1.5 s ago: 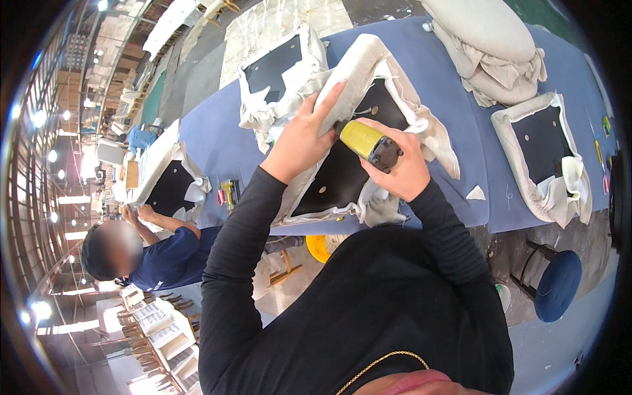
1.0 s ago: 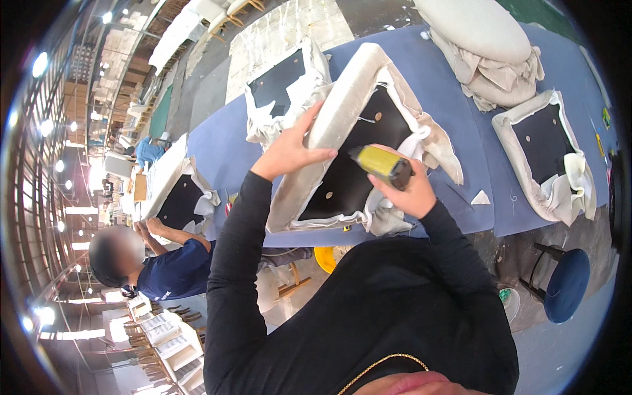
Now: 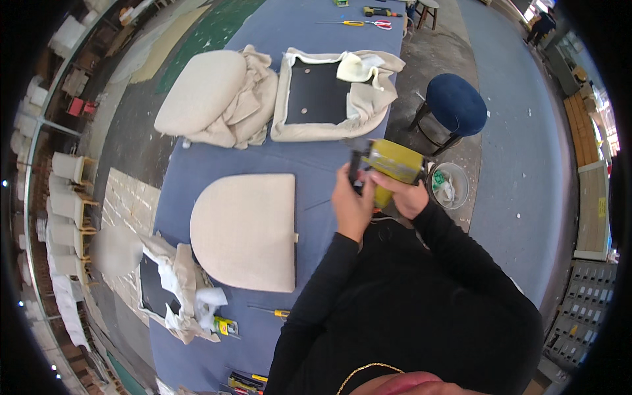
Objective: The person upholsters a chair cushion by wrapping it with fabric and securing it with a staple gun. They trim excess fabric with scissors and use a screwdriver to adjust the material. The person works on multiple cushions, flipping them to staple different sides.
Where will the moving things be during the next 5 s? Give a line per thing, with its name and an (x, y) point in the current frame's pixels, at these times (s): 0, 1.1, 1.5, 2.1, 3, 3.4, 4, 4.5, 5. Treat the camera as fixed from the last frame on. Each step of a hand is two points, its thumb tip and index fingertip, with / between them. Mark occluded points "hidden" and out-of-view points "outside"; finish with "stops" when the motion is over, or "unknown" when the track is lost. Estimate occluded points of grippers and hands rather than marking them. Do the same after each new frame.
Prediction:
yellow pneumatic staple gun: (390, 166) (378, 53) (381, 48) (382, 50) (383, 60) (405, 55) (340, 194) (292, 212) (266, 187)
strip of staples: hidden hidden hidden (335, 6) (325, 73) (334, 127) (327, 227) (287, 227) hidden
left hand: (367, 177)/(353, 165) (346, 19)/(343, 15) (344, 10)/(338, 8) (338, 9)/(334, 7) (317, 75)/(327, 83) (339, 133)/(348, 142) (333, 243)/(340, 255) (298, 242)/(305, 253) (277, 221)/(263, 219)
right hand: (378, 177)/(375, 158) (384, 46)/(374, 47) (385, 44)/(373, 48) (387, 46)/(373, 50) (386, 50)/(378, 54) (399, 37)/(379, 42) (342, 156)/(296, 173) (291, 179)/(248, 193) (266, 150)/(242, 170)

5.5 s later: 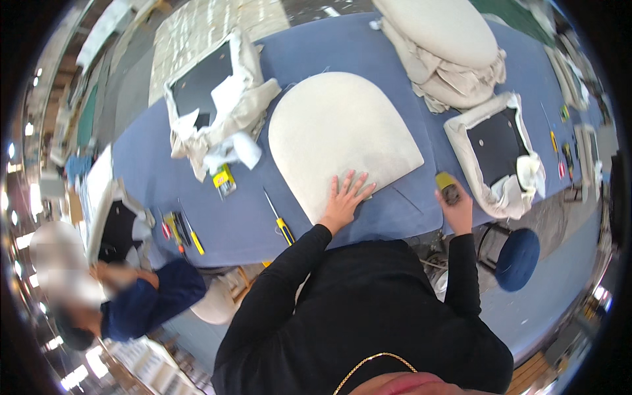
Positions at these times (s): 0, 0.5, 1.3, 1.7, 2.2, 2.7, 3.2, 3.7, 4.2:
cream fabric-covered seat cushion: (341, 140) (335, 99) (315, 174) (321, 182) (321, 179) (308, 176) (314, 174) (313, 170) (308, 177)
yellow pneumatic staple gun: (448, 189) (426, 237) (378, 199) (365, 201) (357, 213) (341, 216) (335, 216) (318, 229) (318, 226)
left hand: (355, 201)/(375, 183) (324, 136)/(344, 97) (280, 153)/(279, 149) (312, 178)/(305, 130) (302, 199)/(305, 142) (289, 196)/(269, 142) (282, 207)/(274, 160) (280, 213)/(271, 161) (271, 218)/(262, 179)
right hand: (439, 192)/(448, 183) (418, 239)/(426, 233) (372, 216)/(372, 182) (360, 215)/(358, 186) (356, 223)/(350, 193) (342, 229)/(331, 197) (333, 227)/(323, 195) (323, 240)/(306, 207) (321, 238)/(306, 205)

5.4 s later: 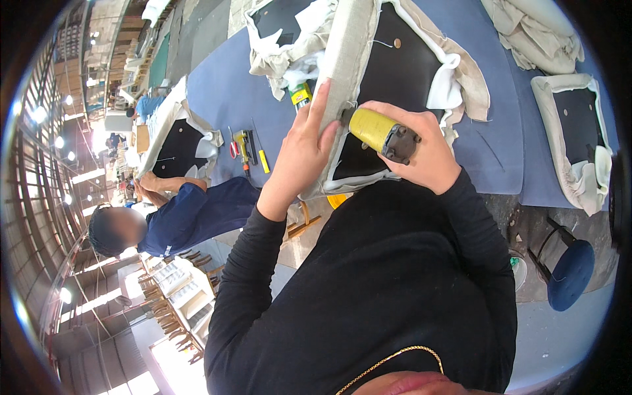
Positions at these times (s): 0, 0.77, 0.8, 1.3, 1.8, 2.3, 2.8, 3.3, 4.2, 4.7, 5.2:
cream fabric-covered seat cushion: (385, 91) (377, 85) (376, 89) (379, 86) (382, 81) (414, 94) (518, 119) (419, 90) (423, 87) (410, 98) (417, 88)
yellow pneumatic staple gun: (383, 134) (372, 149) (372, 148) (370, 163) (363, 181) (515, 149) (518, 148) stops
left hand: (336, 127)/(323, 80) (300, 106)/(314, 101) (301, 111)/(312, 105) (327, 151)/(321, 98) (327, 163)/(324, 100) (371, 149)/(371, 107) (444, 122)/(448, 130) (378, 101)/(368, 89) (399, 91)/(387, 73) (351, 68)/(339, 70) (382, 171)/(371, 168)
right hand: (384, 154)/(367, 107) (377, 167)/(356, 123) (377, 167)/(356, 122) (371, 180)/(353, 133) (367, 195)/(345, 153) (511, 142)/(519, 119) (562, 91)/(564, 59) (488, 102)/(478, 102) (475, 54)/(461, 51) (469, 93)/(465, 103) (428, 36)/(434, 31)

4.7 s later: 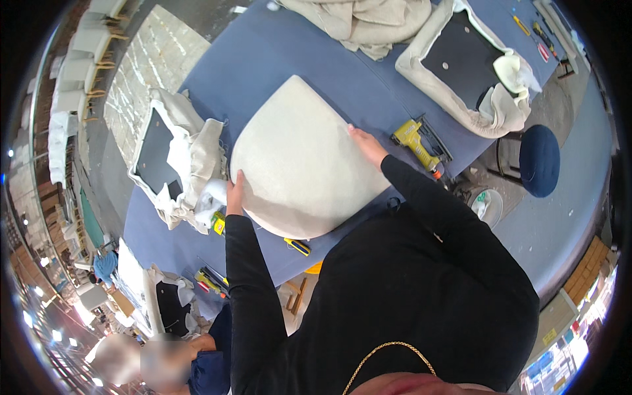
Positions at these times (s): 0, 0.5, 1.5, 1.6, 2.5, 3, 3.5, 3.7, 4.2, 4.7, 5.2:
cream fabric-covered seat cushion: (304, 163) (302, 166) (313, 170) (311, 168) (313, 169) (312, 166) (299, 137) (295, 198) (280, 216) (267, 226) (284, 225)
yellow pneumatic staple gun: (421, 144) (421, 144) (421, 144) (421, 144) (421, 144) (421, 144) (421, 144) (421, 144) (421, 144) (431, 134) (347, 276)
left hand: (242, 168)/(235, 171) (318, 242)/(309, 241) (267, 125)/(269, 133) (260, 138)/(260, 143) (331, 89)/(313, 85) (257, 175)/(244, 178) (226, 146)/(227, 139) (221, 166)/(206, 110) (285, 214)/(185, 199) (293, 230)/(218, 210) (305, 224)/(230, 202)
right hand: (351, 127)/(353, 130) (284, 112)/(287, 96) (275, 117)/(284, 116) (287, 112)/(292, 107) (339, 91)/(343, 82) (350, 99)/(360, 100) (328, 148)/(323, 78) (299, 217)/(293, 128) (324, 231)/(305, 166) (423, 137)/(427, 122) (382, 259)/(344, 242)

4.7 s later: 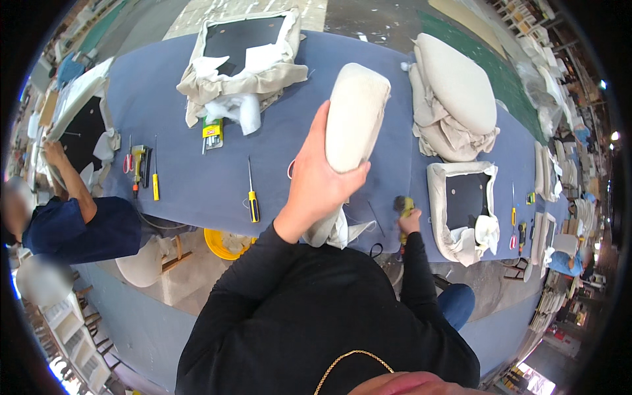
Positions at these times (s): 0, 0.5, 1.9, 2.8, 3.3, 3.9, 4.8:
cream fabric-covered seat cushion: (346, 148) (355, 159) (303, 199) (353, 146) (330, 131) (357, 162) (361, 178)
yellow pneumatic staple gun: (405, 215) (431, 197) (390, 221) (390, 221) (390, 221) (432, 184) (414, 212)
left hand: (360, 167)/(323, 105) (370, 171)/(342, 110) (202, 196)/(205, 173) (381, 81)/(366, 52) (358, 110)/(329, 52) (387, 147)/(369, 76) (402, 171)/(395, 103)
right hand: (396, 215)/(406, 208) (425, 217)/(431, 182) (390, 221)/(388, 194) (390, 64)/(387, 35) (357, 204)/(371, 182) (416, 180)/(419, 182) (415, 223)/(424, 186)

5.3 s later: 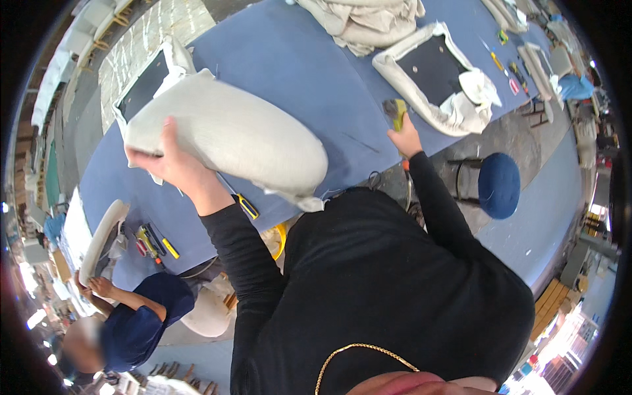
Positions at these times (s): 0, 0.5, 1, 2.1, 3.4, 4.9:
cream fabric-covered seat cushion: (232, 136) (292, 84) (279, 103) (299, 103) (319, 113) (324, 106)
yellow pneumatic staple gun: (396, 117) (401, 131) (401, 131) (401, 131) (401, 131) hidden
thin metal upholstery needle: (360, 142) (350, 133) (393, 108) (355, 113) hidden (380, 88)
left hand: (173, 115)/(137, 128) (283, 115)/(233, 87) (352, 146)/(359, 109) (371, 142)/(379, 108) (278, 169)/(263, 147) (396, 134)/(402, 86)
right hand: (390, 128)/(400, 113) (354, 138)/(359, 137) (420, 120)/(410, 108) (390, 142)/(380, 123) (388, 43)/(385, 29) (418, 117)/(411, 104)

